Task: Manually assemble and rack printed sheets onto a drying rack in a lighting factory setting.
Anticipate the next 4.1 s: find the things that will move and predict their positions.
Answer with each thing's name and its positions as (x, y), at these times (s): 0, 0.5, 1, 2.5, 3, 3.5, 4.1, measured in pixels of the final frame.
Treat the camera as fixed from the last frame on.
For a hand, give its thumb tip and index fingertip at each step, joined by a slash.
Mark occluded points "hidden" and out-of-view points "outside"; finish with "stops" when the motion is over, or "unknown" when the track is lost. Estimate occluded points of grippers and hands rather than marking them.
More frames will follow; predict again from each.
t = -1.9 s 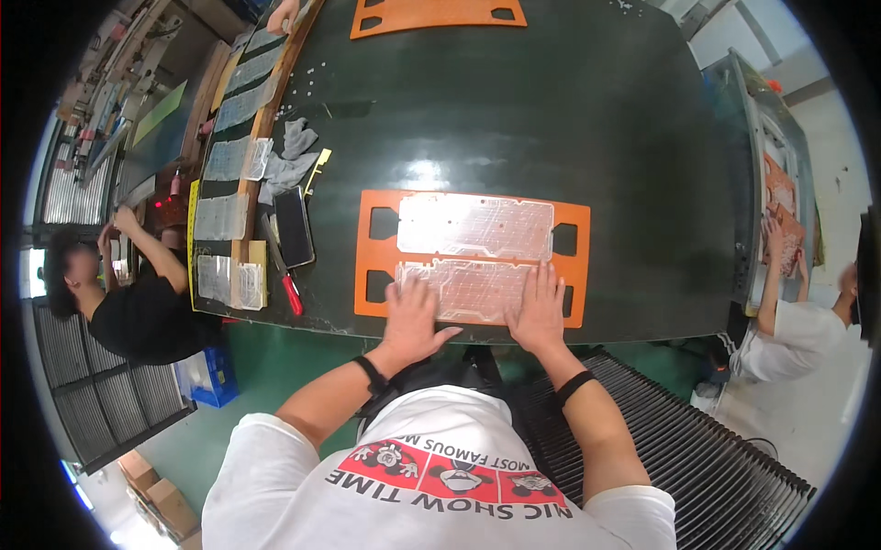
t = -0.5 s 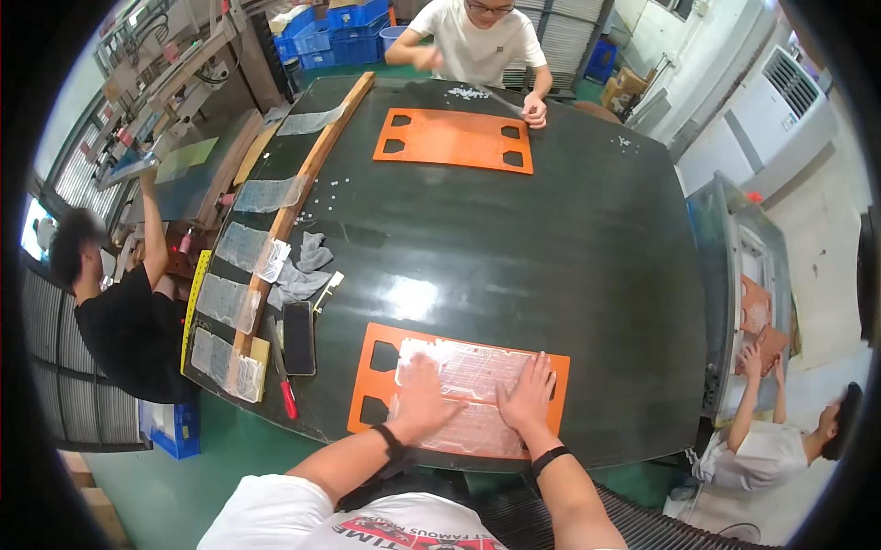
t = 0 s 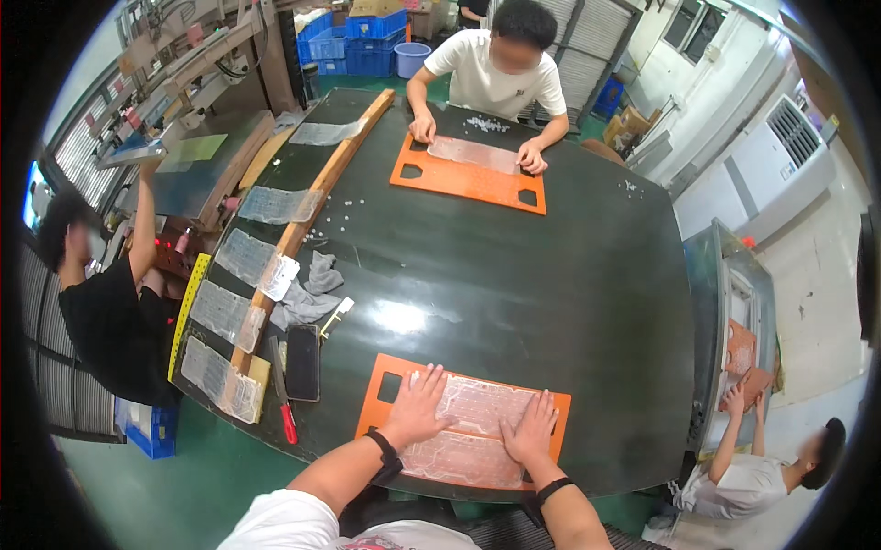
orange perforated jig plate: (464, 426) (460, 423) (455, 411) (461, 421) (465, 423) (491, 424) (644, 431)
clear printed keyboard sheet: (475, 404) (468, 404) (465, 392) hidden hidden hidden (454, 451)
clear printed keyboard sheet: (461, 459) (460, 459) (458, 453) hidden hidden hidden (483, 408)
left hand: (457, 418)/(445, 374) (454, 416)/(440, 372) (379, 402)/(380, 381) (391, 387)/(368, 390) (396, 397)/(376, 398) (418, 404)/(416, 415) (619, 483)/(634, 474)
right hand: (506, 422)/(541, 395) (493, 408)/(527, 379) (545, 440)/(543, 425) (558, 452)/(556, 460) (560, 457)/(557, 461) (589, 457)/(584, 464) (678, 475)/(677, 466)

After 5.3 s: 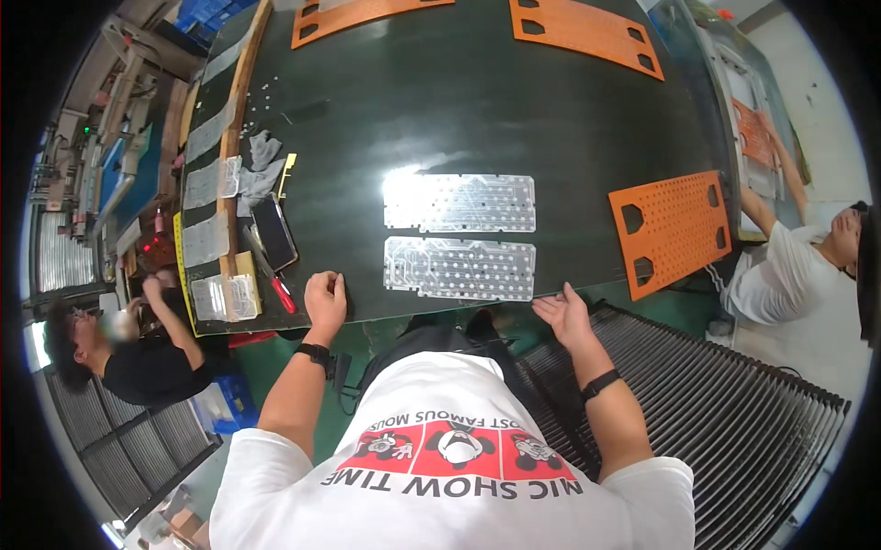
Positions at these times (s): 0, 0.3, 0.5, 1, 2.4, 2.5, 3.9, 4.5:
clear printed keyboard sheet: (458, 268) (458, 268) (458, 268) (468, 269) (575, 305) (587, 314) outside outside
left hand: (339, 277)/(335, 281) (347, 275)/(341, 287) (346, 275)/(340, 286) (345, 273)/(339, 285) (384, 267)/(374, 260) (385, 268)/(375, 261) (398, 260)/(386, 257) (399, 258)/(388, 254)
right hand: (568, 280)/(554, 295) (566, 284)/(557, 301) (569, 279)/(560, 293) (542, 262)/(535, 263) (634, 336)/(630, 337) (643, 346)/(640, 346) outside unknown

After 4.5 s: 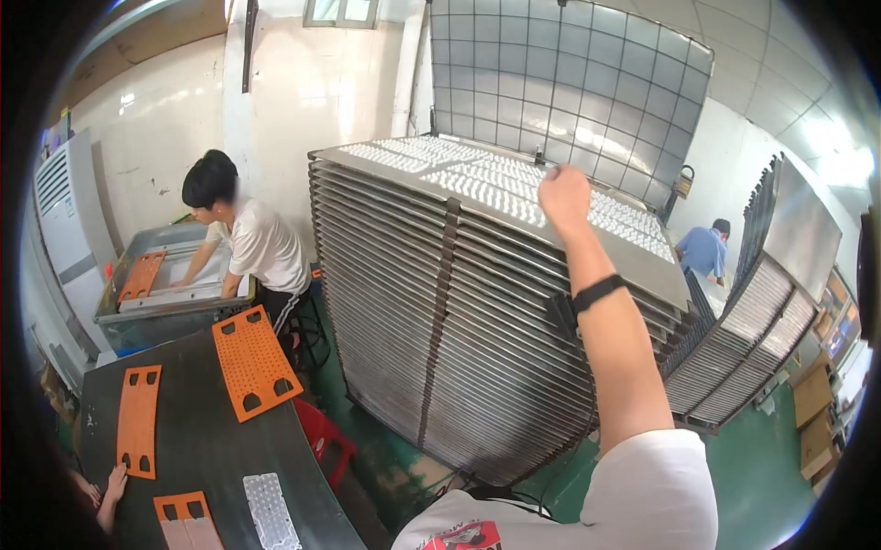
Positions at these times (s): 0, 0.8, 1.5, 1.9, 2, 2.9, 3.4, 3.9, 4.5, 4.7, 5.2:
clear printed keyboard sheet: (271, 513) (271, 513) (297, 497) (309, 493) (309, 493) (338, 432) (548, 207) (629, 260) stops
hinged metal drying rack shelf: (564, 94) (564, 94) (564, 94) (564, 94) (564, 94) (564, 94) (564, 94) (564, 94) (564, 94) (564, 94) (578, 105)
left hand: outside outside outside outside outside outside outside (365, 517)/(359, 517) (362, 513)/(353, 514) outside outside
right hand: (545, 178)/(547, 180) (286, 473)/(270, 471) (314, 451)/(291, 448) (307, 437)/(316, 443) (304, 440)/(310, 446) (341, 403)/(336, 402) (641, 186)/(631, 189) (688, 269)/(684, 274) (702, 256)/(698, 266) (716, 213)/(712, 217) (668, 141)/(674, 133)

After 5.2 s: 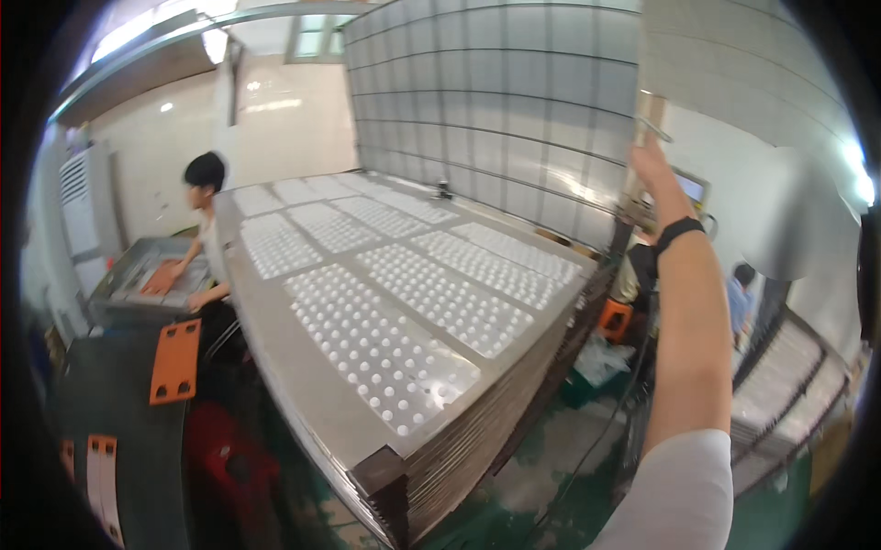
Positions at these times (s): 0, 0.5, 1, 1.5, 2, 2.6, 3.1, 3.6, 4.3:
hinged metal drying rack shelf: (489, 110) (454, 104) (377, 211) (381, 255) hidden hidden hidden hidden hidden
orange perforated jig plate: (102, 488) (102, 488) (102, 488) (102, 488) (102, 488) (112, 486) (132, 481) (149, 484) (146, 480)
clear printed keyboard sheet: hidden hidden hidden hidden hidden (114, 492) (140, 490) (162, 487) (162, 492)
clear printed keyboard sheet: (109, 488) (109, 488) (109, 488) (109, 488) (109, 488) (129, 497) (155, 492) (175, 488) (173, 492)
left hand: outside outside outside outside outside outside (187, 518)/(171, 522) (201, 512)/(187, 520) (199, 512)/(182, 524)
right hand: (629, 142)/(645, 131) (626, 129)/(633, 126) (600, 283)/(585, 263) (532, 532)/(532, 525) (220, 477)/(226, 476) (132, 449)/(127, 439) (174, 447)/(165, 436) (193, 435)/(186, 425) (192, 480)/(175, 463)

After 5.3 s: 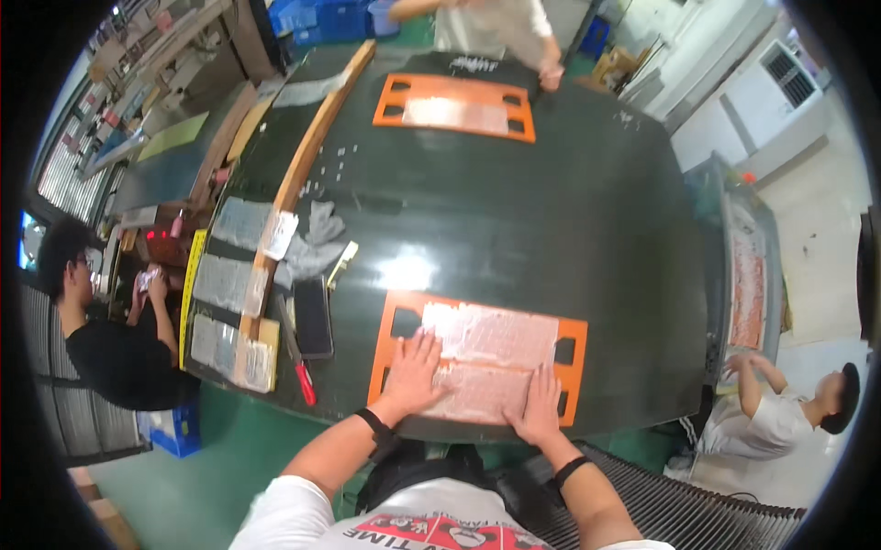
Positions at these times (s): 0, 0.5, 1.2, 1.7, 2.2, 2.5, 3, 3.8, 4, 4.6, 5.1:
orange perforated jig plate: (479, 366) (475, 361) (474, 361) (470, 368) (476, 360) (470, 359) (473, 358) (477, 403) (493, 364) (474, 367) (566, 342)
clear printed keyboard sheet: (489, 337) (486, 337) (477, 336) (476, 339) (484, 331) (475, 332) (480, 331) (489, 384) (493, 389) (504, 406) (515, 423)
clear printed keyboard sheet: (476, 395) (476, 394) (482, 394) (468, 397) (473, 391) (464, 389) (472, 389) (480, 432) (482, 416) (487, 376) (491, 344)
left hand: (450, 389)/(435, 339) (454, 372)/(435, 327) (515, 359)/(510, 317) (454, 344)/(431, 300) (439, 328)/(425, 287) (466, 413)/(470, 367) (391, 367)/(381, 332) (364, 382)/(385, 358) (387, 361)/(384, 350) (381, 337)/(371, 345) (512, 383)/(501, 377)
right hand: (505, 409)/(539, 369) (457, 347)/(477, 313) (516, 344)/(552, 316) (511, 331)/(538, 312) (553, 342)/(591, 327) (500, 395)/(535, 363) (555, 369)/(562, 346) (574, 425)/(578, 400) (587, 387)/(586, 384) (579, 376)/(574, 385) (675, 369)/(672, 364)

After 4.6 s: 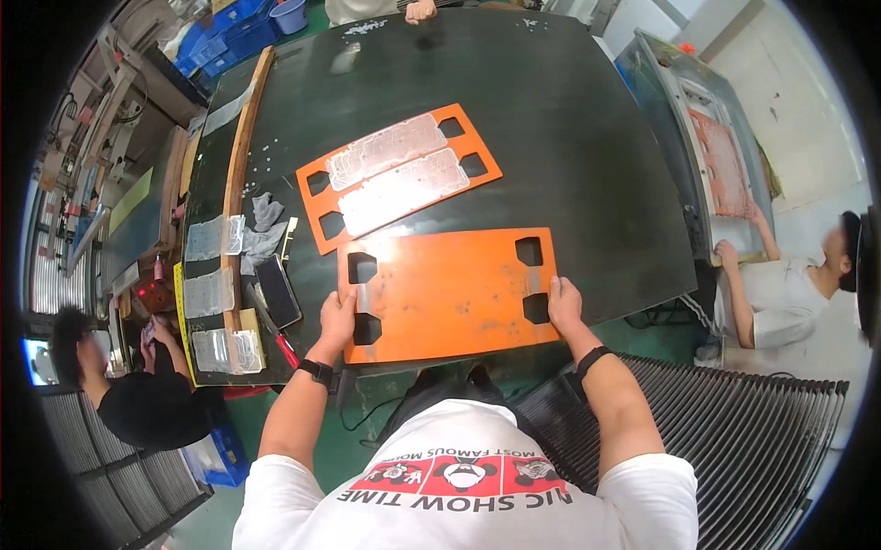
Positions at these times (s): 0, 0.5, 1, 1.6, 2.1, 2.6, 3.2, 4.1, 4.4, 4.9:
orange perforated jig plate: (449, 294) (518, 240) (617, 303) (657, 276) stops
clear printed keyboard sheet: (463, 314) (471, 325) (471, 325) (471, 325) (456, 326) (456, 324) (460, 334) (461, 330) (473, 337) (655, 342)
clear printed keyboard sheet: (453, 296) (450, 264) stops
left hand: (352, 289)/(348, 301) (433, 277)/(429, 277) (580, 354)/(608, 329) (376, 392)/(372, 375) (371, 339)/(380, 312) (369, 338)/(380, 313) (364, 351)/(371, 324) (350, 378)/(346, 352) (354, 376)/(353, 353) (429, 380)/(434, 371)
right hand: (554, 277)/(555, 288) (649, 243)/(647, 240) (637, 356)/(623, 358) (569, 330)/(572, 325) (531, 326)/(535, 296) (521, 331)/(523, 299) (543, 328)/(538, 347) (508, 306)/(503, 310) (527, 318)/(525, 319) (671, 301)/(672, 299)

